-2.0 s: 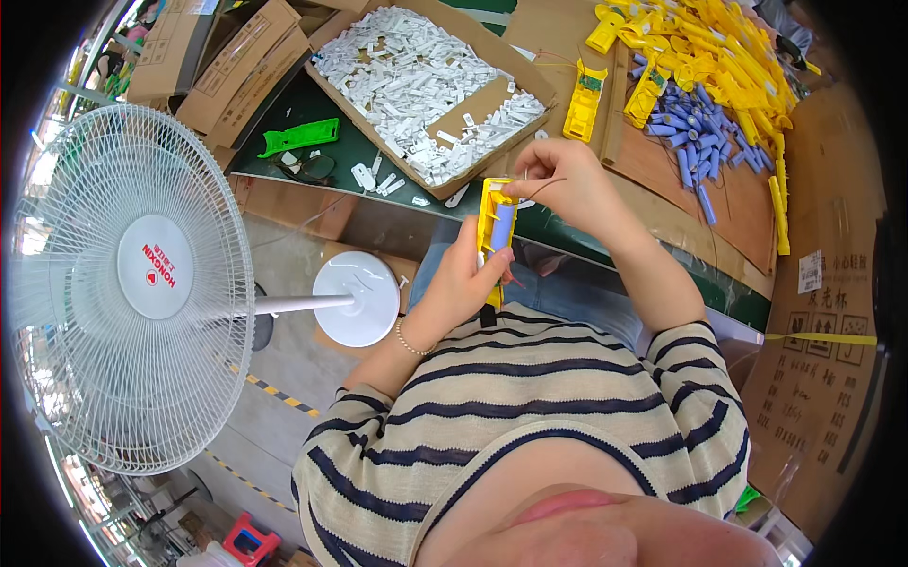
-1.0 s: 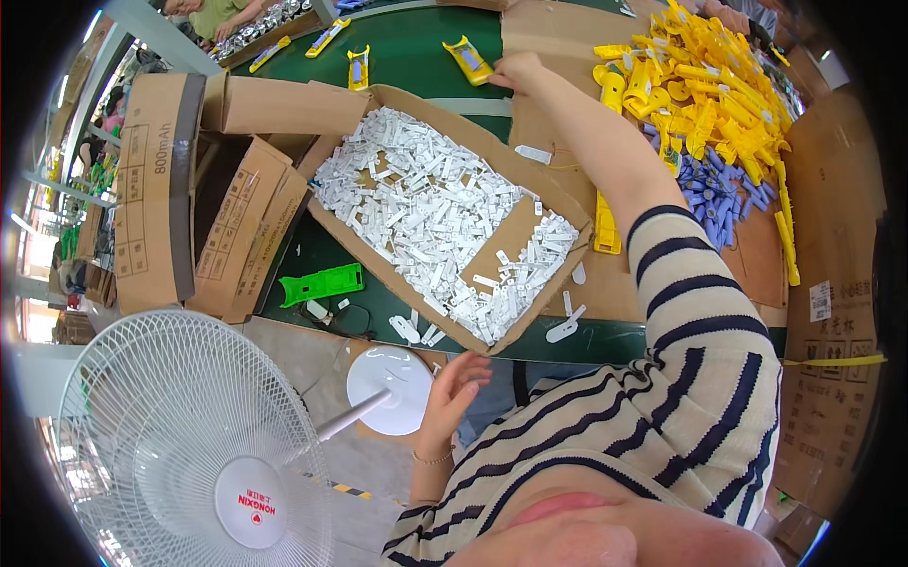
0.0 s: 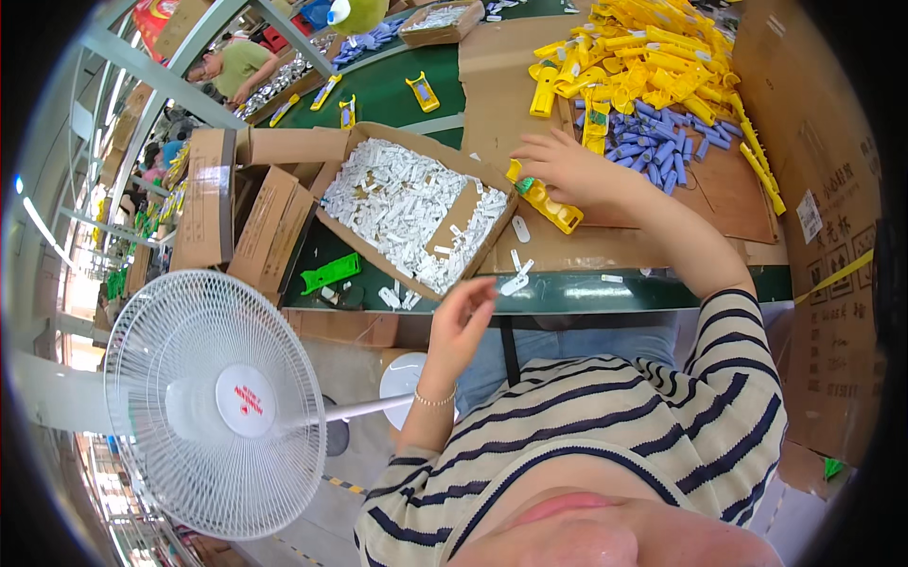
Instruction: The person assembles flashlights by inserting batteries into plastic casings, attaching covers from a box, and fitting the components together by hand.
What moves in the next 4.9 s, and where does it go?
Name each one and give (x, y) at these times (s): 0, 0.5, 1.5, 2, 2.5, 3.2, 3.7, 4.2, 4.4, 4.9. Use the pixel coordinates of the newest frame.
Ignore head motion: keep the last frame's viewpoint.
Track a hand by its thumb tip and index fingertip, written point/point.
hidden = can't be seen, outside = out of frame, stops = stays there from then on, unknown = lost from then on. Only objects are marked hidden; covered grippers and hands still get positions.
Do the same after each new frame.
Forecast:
yellow flashlight casing: (545, 198) (526, 228) (415, 245) (497, 275) (533, 275) (533, 322) (531, 318) (509, 272) (506, 268) (495, 272)
left hand: (492, 308)/(494, 283) (530, 321)/(537, 299) (421, 268)/(439, 240) (484, 271)/(510, 274) (528, 295)/(532, 271) (503, 288)/(504, 276) (528, 307)/(522, 285) (530, 301)/(511, 264) (519, 292)/(500, 257) (503, 290)/(495, 261)
right hand: (551, 191)/(521, 177) (552, 221)/(535, 206) (512, 341)/(501, 341) (582, 255)/(580, 233) (568, 251)/(568, 238) (545, 294)/(530, 257) (549, 283)/(528, 255) (532, 273)/(529, 253) (529, 281)/(530, 279) (570, 222)/(570, 209)

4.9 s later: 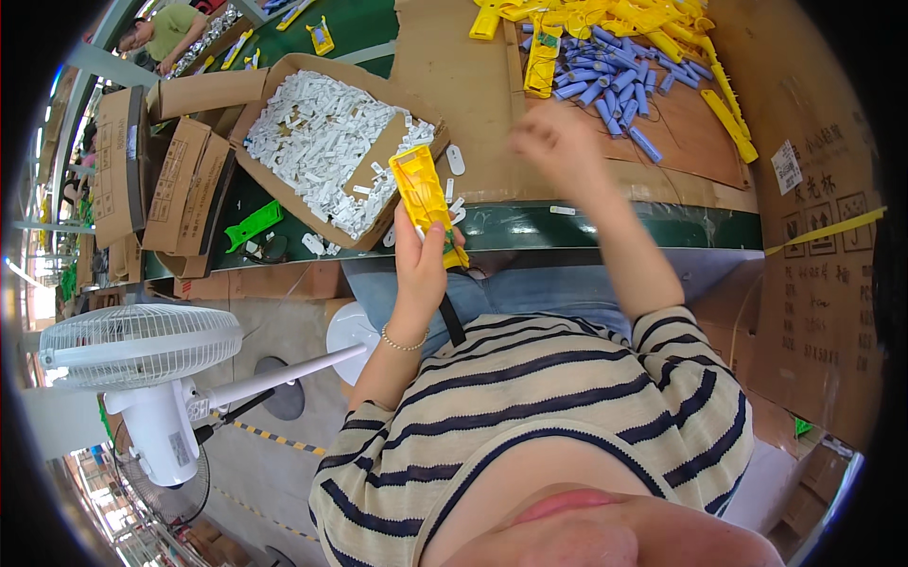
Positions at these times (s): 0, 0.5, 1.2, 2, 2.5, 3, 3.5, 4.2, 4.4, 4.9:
yellow flashlight casing: (427, 203) (436, 210) (452, 189) (446, 195) (444, 199) (463, 242) (473, 264) (450, 257) (458, 252) (474, 264)
blue cylindrical battery: hidden (548, 89) (477, 192) (460, 195) (455, 204) (470, 247) (476, 267) (452, 256) (460, 247) (476, 256)
small white plastic clip: hidden hidden hidden hidden hidden hidden hidden (412, 166) (411, 198) (442, 218)
left hand: (439, 224)/(429, 192) (442, 230)/(433, 200) (463, 228)/(436, 188) (450, 236)/(421, 194) (443, 240)/(412, 199) (436, 283)/(422, 235) (444, 301)/(435, 255) (425, 293)/(409, 249) (436, 286)/(421, 239) (450, 301)/(447, 254)
right hand: (517, 147)/(517, 133) (553, 101)/(554, 84) (462, 214)/(463, 198) (435, 222)/(450, 208) (418, 220)/(433, 212) (409, 248)/(389, 232) (409, 133)/(392, 124) (420, 175)/(401, 165) (423, 201)/(404, 186) (444, 214)/(435, 196)

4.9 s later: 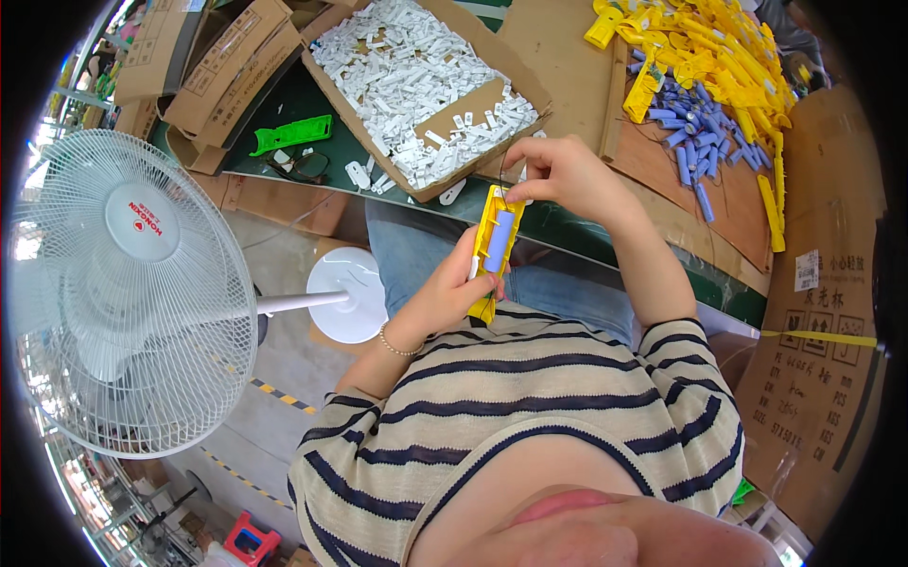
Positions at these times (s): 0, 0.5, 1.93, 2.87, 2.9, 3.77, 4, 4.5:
yellow flashlight casing: (494, 248) (518, 148) outside stops
blue cylindrical battery: (499, 241) (541, 161) outside stops
small white plastic clip: (514, 196) (617, 157) hidden hidden hidden hidden hidden hidden
bunch of yellow flashlight casings: hidden hidden (622, 23) (571, 61) (571, 62) (605, 42) stops
left hand: (494, 281)/(503, 233) (505, 147)/(539, 135) (660, 20)/(656, 13) (569, 36)/(608, 35) (566, 37)/(604, 37) outside outside outside
right hand: (519, 193)/(512, 172) (610, 158)/(601, 153) (639, 152)/(642, 145) (638, 142)/(635, 135) (638, 139)/(635, 132) (639, 81)/(624, 41) (596, 134)/(570, 75) (567, 160)/(566, 157)

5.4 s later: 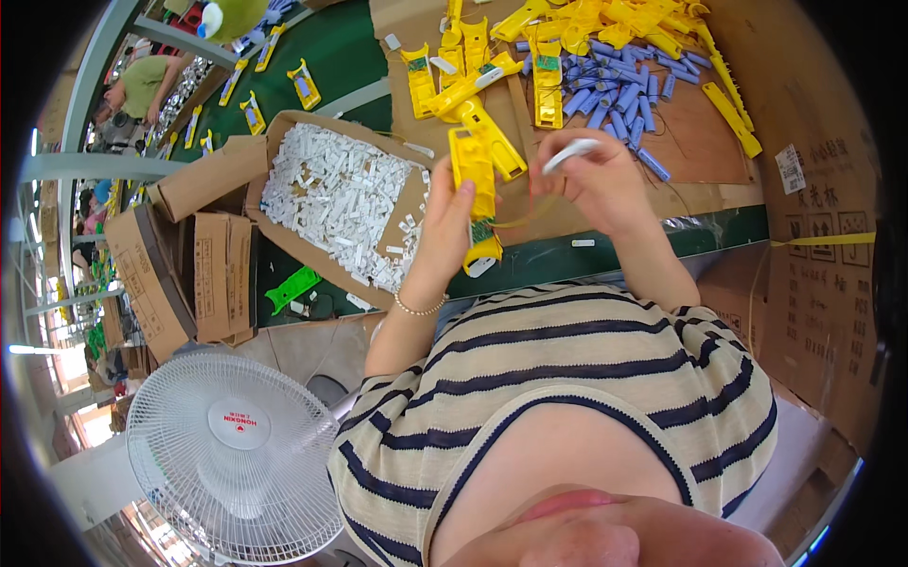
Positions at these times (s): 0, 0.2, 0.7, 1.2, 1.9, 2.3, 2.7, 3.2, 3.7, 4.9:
yellow flashlight casing: (475, 196) (503, 183) (519, 187) (533, 225) (524, 178) (499, 161) (497, 166) (493, 186) (472, 191) (468, 175)
blue cylindrical battery: hidden hidden hidden hidden hidden hidden hidden hidden (572, 89) (482, 178)
left hand: (465, 180)/(467, 153) (499, 198)/(495, 159) (529, 215)/(517, 165) (487, 191)/(492, 178) (532, 214)/(516, 156) (510, 194)/(494, 153) (501, 192)/(492, 155) (498, 204)/(498, 169) (477, 201)/(479, 175) (494, 206)/(467, 168)
right hand: (555, 168)/(546, 136) (536, 179)/(533, 149) (530, 176)/(534, 147) (532, 206)/(513, 167) (532, 161)/(528, 126) (520, 193)/(521, 184) (525, 205)/(531, 197) (596, 108)/(595, 107) (579, 101)/(570, 88) (480, 188)/(485, 183)

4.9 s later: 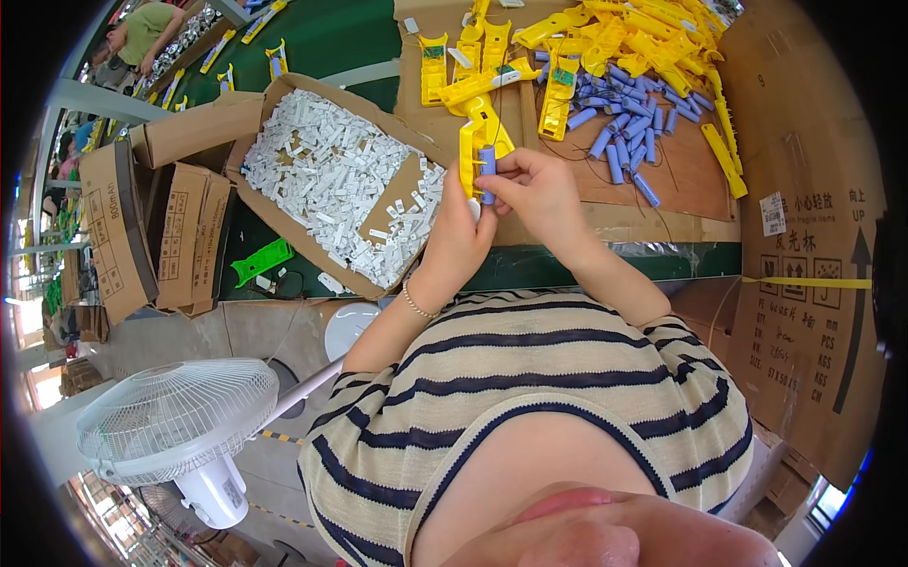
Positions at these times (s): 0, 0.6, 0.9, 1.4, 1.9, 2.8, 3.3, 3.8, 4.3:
yellow flashlight casing: (474, 167) (485, 193) (532, 181) (536, 188) (506, 187) (515, 213) (354, 6) (328, 30) (328, 30)
blue cylindrical battery: (488, 173) (488, 185) (537, 168) (538, 181) (506, 189) (506, 202) (350, 11) (326, 36) (326, 36)
small white plastic clip: hidden hidden hidden (360, 152) (453, 170) (471, 167) hidden hidden hidden
left hand: (492, 203)/(471, 161) (505, 214)/(494, 176) (377, 163)/(376, 154) (359, 160)/(362, 151) (442, 185)/(442, 168) (473, 167)/(475, 149) (334, 39)/(335, 39) (290, 66)/(283, 67) (438, 89)/(417, 90)
right hand: (483, 183)/(487, 178) (488, 189)/(484, 186) (534, 165)/(524, 151) (531, 177)/(524, 163) (491, 211)/(499, 185) (483, 213)/(481, 203) (633, 152)/(623, 141) (659, 176)/(651, 168) (599, 167)/(598, 152)

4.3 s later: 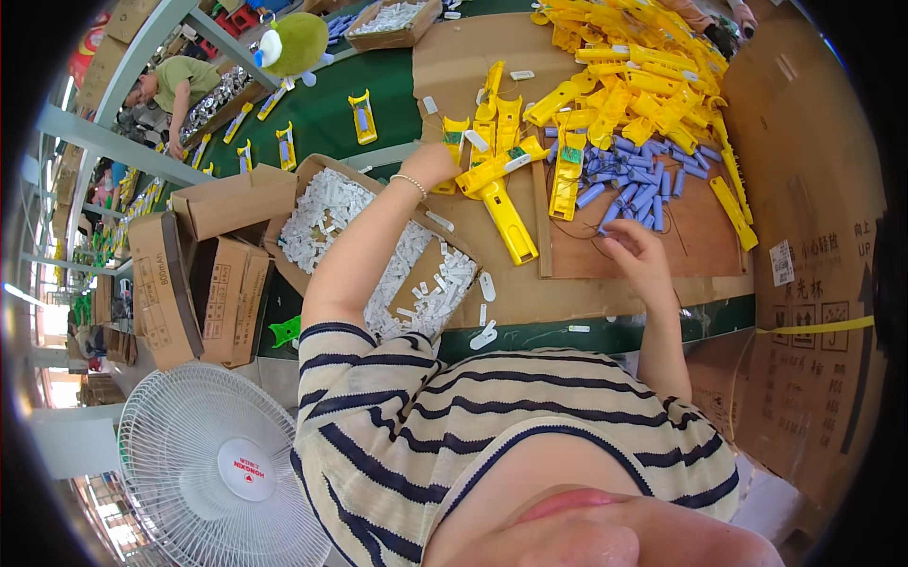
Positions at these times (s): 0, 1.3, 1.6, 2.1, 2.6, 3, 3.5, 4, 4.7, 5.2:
yellow flashlight casing: (450, 150) (372, 302) (472, 303) (523, 312) (531, 332) (531, 324) (531, 335) (531, 352) (525, 277) (508, 266)
left hand: (459, 168)/(440, 168) (356, 183)/(359, 145) (435, 223)/(458, 198) (520, 287)/(525, 248) (491, 263)/(490, 254) (518, 289)/(513, 250) (519, 299)/(517, 230) (520, 314)/(509, 242) (522, 299)/(503, 239) (503, 283)/(488, 237)
right hand: (607, 243)/(606, 228) (528, 282)/(507, 248) (580, 291)/(554, 271) (538, 256)/(541, 241) (527, 307)/(511, 249) (534, 289)/(517, 239) (526, 303)/(507, 268) (542, 310)/(494, 287) (519, 264)/(532, 232) (517, 280)/(523, 276)

